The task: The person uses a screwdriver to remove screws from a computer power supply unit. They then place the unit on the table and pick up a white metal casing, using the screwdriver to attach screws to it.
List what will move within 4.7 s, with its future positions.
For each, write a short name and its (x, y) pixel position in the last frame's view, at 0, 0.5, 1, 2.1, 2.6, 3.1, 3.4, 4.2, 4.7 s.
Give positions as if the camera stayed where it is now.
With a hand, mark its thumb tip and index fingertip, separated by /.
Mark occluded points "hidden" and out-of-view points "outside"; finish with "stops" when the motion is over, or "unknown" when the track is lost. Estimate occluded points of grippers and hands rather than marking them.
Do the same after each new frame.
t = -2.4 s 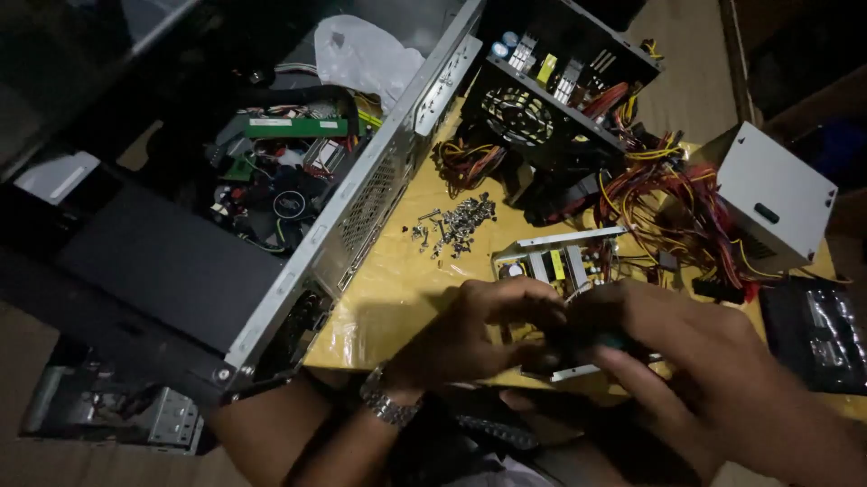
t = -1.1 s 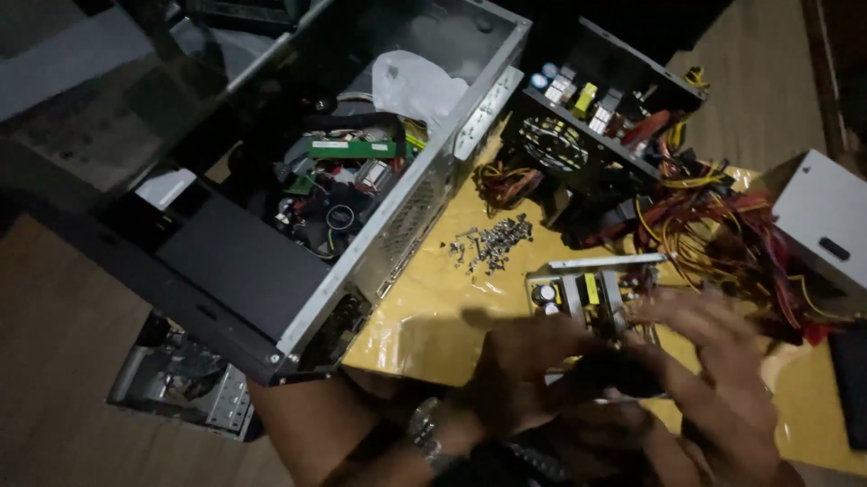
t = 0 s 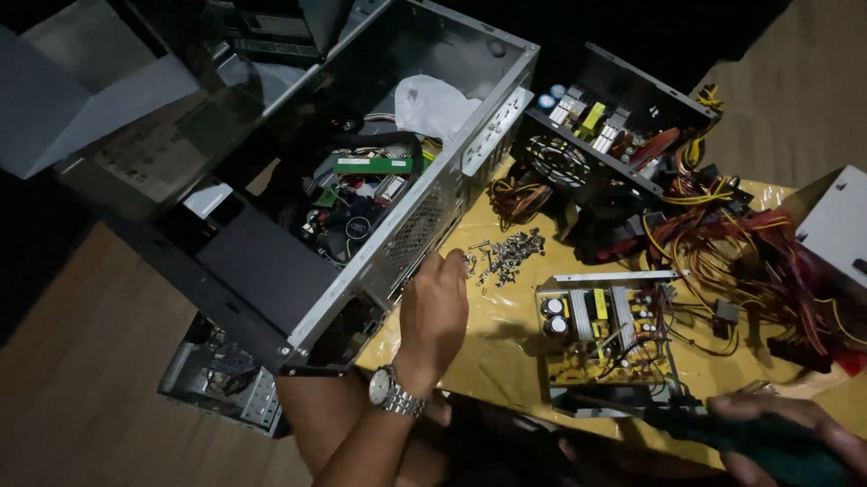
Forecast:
green-handled screwdriver: (704, 426) (726, 438) (763, 405) (730, 405) (755, 412) (754, 411) (753, 407) (748, 385) (665, 290)
small screw: hidden hidden (517, 288) (509, 287) (556, 340) (564, 346) (563, 352) (559, 350) hidden
left hand: (458, 269)/(463, 260) (459, 263)/(469, 258) (516, 295)/(523, 292) (506, 299)/(500, 282) (547, 340)/(547, 327) (555, 348)/(561, 339) (553, 354)/(558, 344) (560, 361)/(552, 343) (537, 339)/(535, 320)
right hand: (825, 415)/(714, 400) (854, 436)/(736, 414) (843, 437)/(821, 384) (762, 409)/(865, 427) (814, 423)/outside (787, 421)/outside (806, 405)/outside (816, 389)/outside (682, 303)/(742, 253)

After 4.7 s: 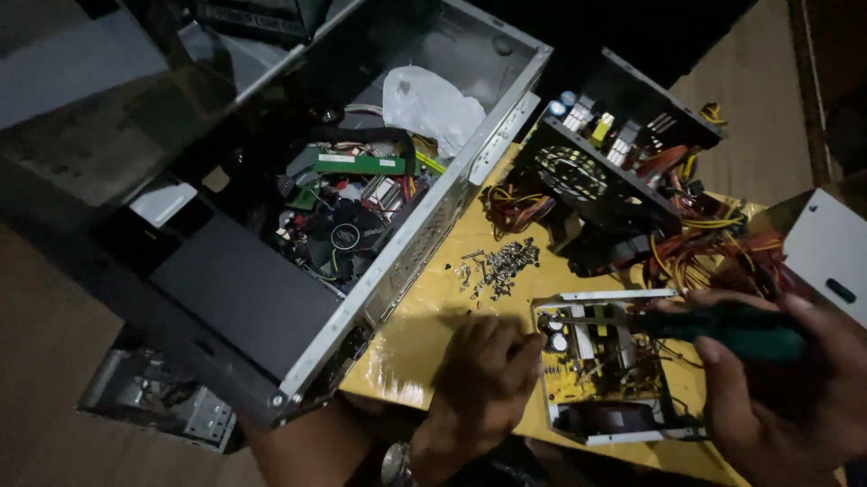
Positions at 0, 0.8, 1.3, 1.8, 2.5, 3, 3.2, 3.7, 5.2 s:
green-handled screwdriver: (691, 325) (630, 298) (626, 284) (619, 291) (621, 291) (626, 281) (624, 272) (615, 279) (692, 317)
left hand: (539, 362)/(537, 342) (531, 359)/(521, 347) (538, 312)/(548, 293) (603, 327)/(615, 267) (599, 336)/(607, 271) (604, 310)/(612, 277) (605, 316)/(610, 261) (555, 295)/(562, 257) (500, 302)/(505, 304)
right hand: (706, 338)/(780, 293) (625, 315)/(677, 266) (633, 303)/(667, 252) (620, 303)/(648, 261) (613, 298)/(642, 251) (605, 289)/(631, 237) (607, 285)/(638, 238) (612, 298)/(627, 237) (672, 309)/(738, 270)

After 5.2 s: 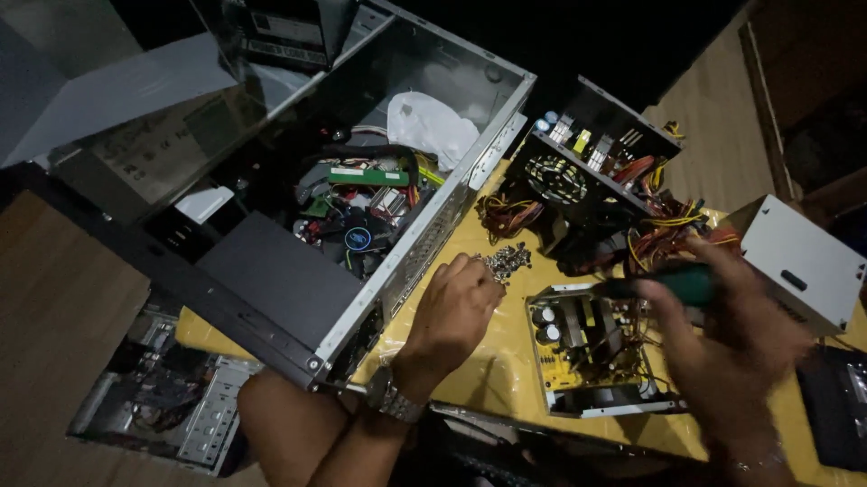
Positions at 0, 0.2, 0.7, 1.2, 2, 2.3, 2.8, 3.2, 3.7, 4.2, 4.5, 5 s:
green-handled screwdriver: (657, 287) (724, 348) (761, 401) (761, 408) (806, 420) (826, 437) (784, 454) (734, 478) (813, 486) (785, 390) (760, 375) (733, 360)
open power supply with yellow circuit board: (599, 352) (599, 352) (599, 352) (599, 352) (599, 352) (599, 352) (586, 345) (575, 384) (555, 387) (557, 380) stops
small screw: hidden (528, 308) (592, 351) (598, 358) (632, 375) (646, 383) (632, 387) (590, 412) (667, 416) hidden hidden hidden
left hand: (495, 293)/(500, 296) (516, 311)/(526, 307) (577, 348)/(584, 344) (592, 360)/(595, 356) (634, 384)/(629, 372) (654, 393)/(630, 359) (626, 423)/(651, 404) (618, 457)/(615, 433) (669, 356)/(647, 327) (665, 313)/(638, 331) (656, 311)/(634, 326) (666, 316)/(638, 325)
right hand: (641, 282)/(689, 244) (803, 343)/(813, 330) outside outside outside outside (851, 477)/(828, 459) outside/(764, 486) outside (764, 402)/(856, 385) (735, 381)/(810, 362) (708, 377)/(758, 342)

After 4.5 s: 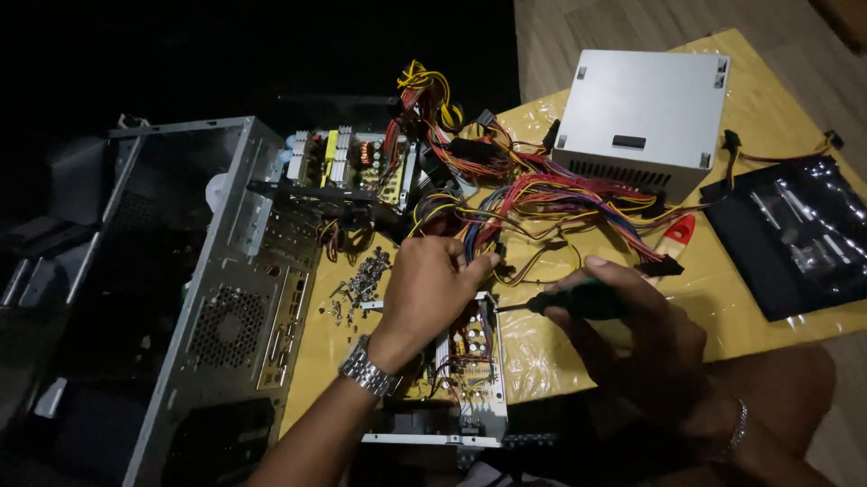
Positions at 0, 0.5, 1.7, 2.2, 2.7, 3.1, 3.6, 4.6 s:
green-handled screwdriver: (566, 302) (531, 300) (495, 302) (472, 305) (473, 305) (484, 302) (488, 317) (466, 343)
left hand: (495, 260)/(466, 294) (502, 262)/(471, 290) (507, 335)/(508, 297) (501, 321)/(506, 305) (497, 319)/(511, 305) (499, 319)/(509, 296) (495, 326)/(506, 307) (488, 341)/(486, 320)
right hand: (555, 316)/(601, 267) (519, 327)/(538, 273) (484, 307)/(493, 264) (473, 323)/(467, 266) (480, 307)/(473, 257) (476, 304)/(479, 265) (475, 319)/(478, 287) (463, 335)/(473, 293)

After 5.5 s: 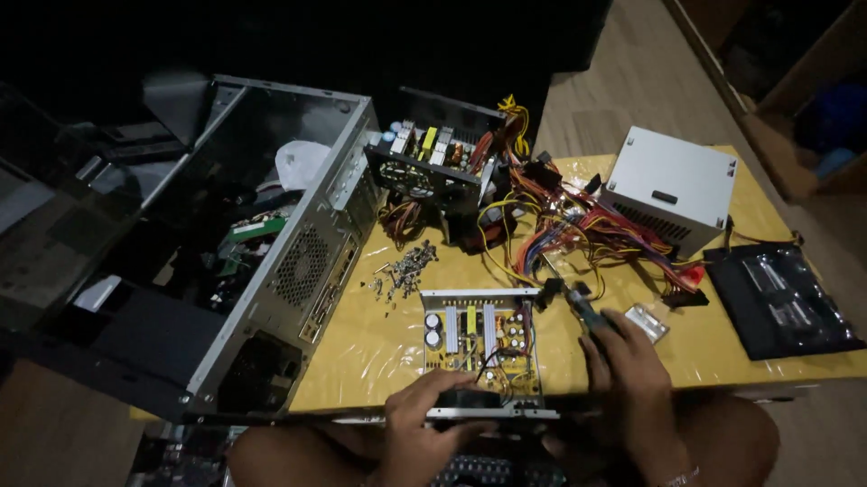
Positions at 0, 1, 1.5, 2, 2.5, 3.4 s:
open power supply with yellow circuit board: (481, 352) (484, 360) (483, 358) (485, 360) (483, 369) (476, 372)
left hand: (497, 425)/(479, 383) (500, 385)/(500, 386) (506, 381)/(502, 386) (476, 319)/(476, 293) (467, 313)/(475, 307) (467, 325)/(479, 304)
right hand: (585, 346)/(593, 325) (526, 387)/(517, 375) (536, 376)/(528, 341) (551, 328)/(554, 295) (604, 225)/(612, 209) (651, 247)/(672, 205)

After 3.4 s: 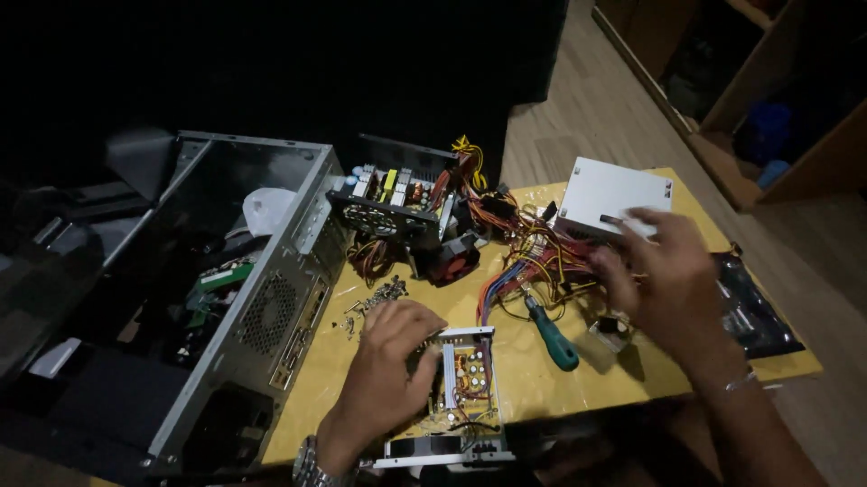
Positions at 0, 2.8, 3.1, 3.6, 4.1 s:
open power supply with yellow circuit board: (447, 395) hidden hidden (358, 398) hidden
white metal power supply cover: hidden (405, 345) (477, 349) (472, 347) (434, 377)
left hand: (433, 349)/(444, 328) (332, 454)/(306, 438) (422, 409)/(419, 433) (318, 402)/(352, 341) (365, 418)/(356, 347)
right hand: (597, 260)/(611, 221) (586, 280)/(574, 300) (543, 404)/(580, 310) (525, 430)/(517, 302) (504, 455)/(476, 327)

